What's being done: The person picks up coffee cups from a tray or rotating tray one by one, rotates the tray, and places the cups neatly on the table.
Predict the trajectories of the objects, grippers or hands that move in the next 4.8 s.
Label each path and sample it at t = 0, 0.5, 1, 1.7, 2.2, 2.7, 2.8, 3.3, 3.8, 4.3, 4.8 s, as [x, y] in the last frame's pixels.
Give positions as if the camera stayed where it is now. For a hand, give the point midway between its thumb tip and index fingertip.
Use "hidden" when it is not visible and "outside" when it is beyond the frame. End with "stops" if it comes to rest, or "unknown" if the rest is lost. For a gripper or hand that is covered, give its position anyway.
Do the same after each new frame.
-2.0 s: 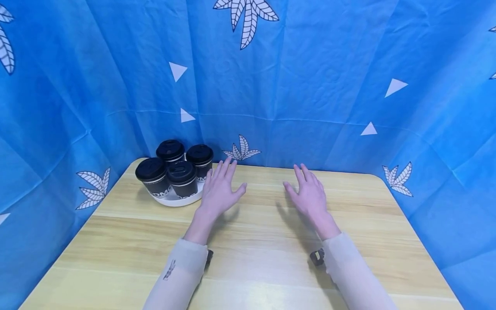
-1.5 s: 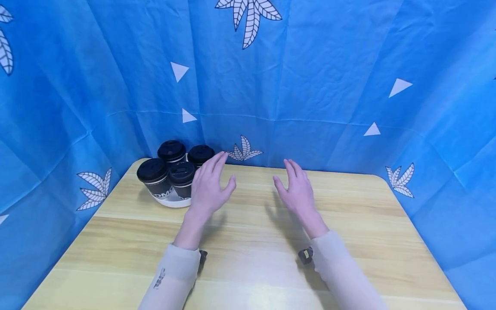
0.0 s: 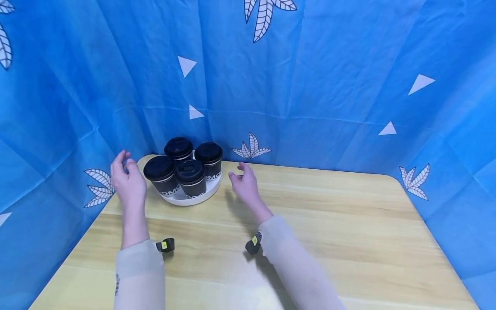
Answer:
white round tray: [188, 188] [188, 188] [187, 188] [196, 188] [217, 188] [246, 191] [252, 192] [268, 193] stops
black lidded coffee cup: [191, 178] [191, 178] [191, 178] [201, 179] [223, 180] [254, 183] [262, 184] [281, 186] stops
black lidded coffee cup: [209, 160] [209, 160] [210, 160] [219, 162] [241, 162] [271, 164] [278, 165] [295, 164] stops
black lidded coffee cup: [162, 175] [162, 175] [162, 175] [171, 175] [194, 175] [225, 178] [232, 179] [250, 183] stops
black lidded coffee cup: [180, 151] [180, 151] [180, 151] [189, 151] [211, 151] [239, 154] [246, 155] [260, 157] stops
left hand: [121, 155] [135, 176] [149, 185] [159, 186] [180, 186] [208, 186] [215, 188] [229, 188] [231, 184] stops
right hand: [232, 167] [222, 174] [216, 178] [224, 180] [245, 182] [273, 186] [281, 186] [296, 185] [305, 184] [294, 187] [281, 188]

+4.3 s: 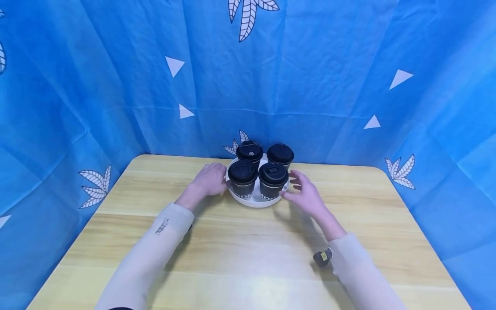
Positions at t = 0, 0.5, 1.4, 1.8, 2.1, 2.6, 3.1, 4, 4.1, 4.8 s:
black lidded coffee cup: [272, 180] [272, 180] [272, 180] [272, 181] [273, 180] [274, 179] [277, 176] [294, 174] [296, 174] [309, 175]
right hand: [283, 182] [271, 183] [269, 184] [270, 184] [270, 184] [271, 181] [274, 178] [291, 175] [293, 175] [307, 176]

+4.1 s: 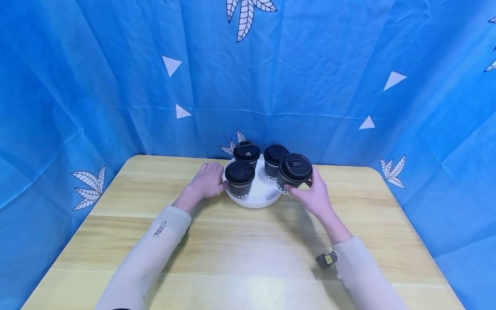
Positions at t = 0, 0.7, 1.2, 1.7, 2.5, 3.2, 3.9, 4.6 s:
black lidded coffee cup: [294, 173] [306, 175] [317, 174] [328, 176] [342, 178] [358, 180] [366, 182] [366, 183]
right hand: [290, 175] [304, 176] [315, 175] [325, 177] [341, 179] [359, 180] [366, 183] [372, 182]

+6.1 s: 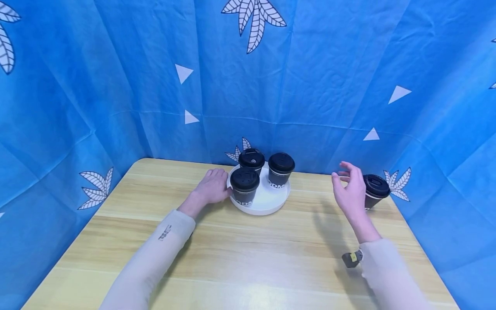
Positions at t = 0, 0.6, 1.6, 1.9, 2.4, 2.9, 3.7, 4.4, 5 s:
black lidded coffee cup: [281, 170] [281, 170] [281, 170] [281, 171] [282, 172] [282, 175] [283, 177] [283, 179] [283, 181]
black lidded coffee cup: [245, 185] [245, 185] [245, 185] [243, 185] [241, 184] [240, 182] [239, 179] stops
left hand: [225, 186] [225, 186] [225, 186] [222, 179] [221, 183] [223, 187] [221, 184] [223, 189] [230, 197]
right hand: [337, 168] [303, 176] [288, 188] [287, 189] [286, 191] [286, 193] [288, 189] [286, 192] [286, 195]

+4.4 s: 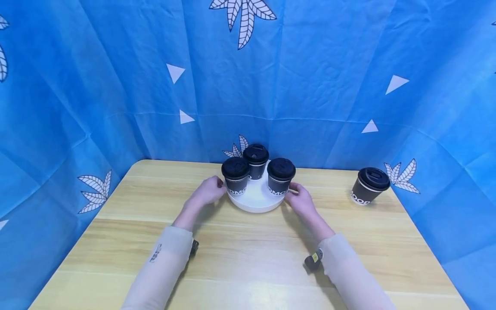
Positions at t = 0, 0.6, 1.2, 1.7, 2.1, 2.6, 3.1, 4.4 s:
left hand: [221, 188] [227, 195] [226, 191] stops
right hand: [284, 188] [284, 191] [288, 186] [288, 182] [285, 178] [279, 177] stops

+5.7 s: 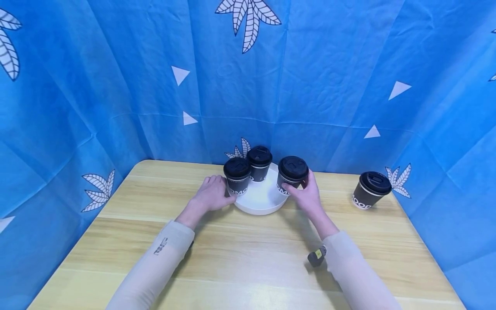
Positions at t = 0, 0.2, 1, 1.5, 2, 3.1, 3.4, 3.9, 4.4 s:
black lidded coffee cup: [291, 175] [294, 175] [302, 177] [308, 179] [314, 181] [329, 183] [331, 184] [336, 184] [338, 185]
right hand: [290, 175] [292, 175] [299, 177] [306, 179] [313, 181] [327, 183] [329, 184] [333, 184] [336, 185]

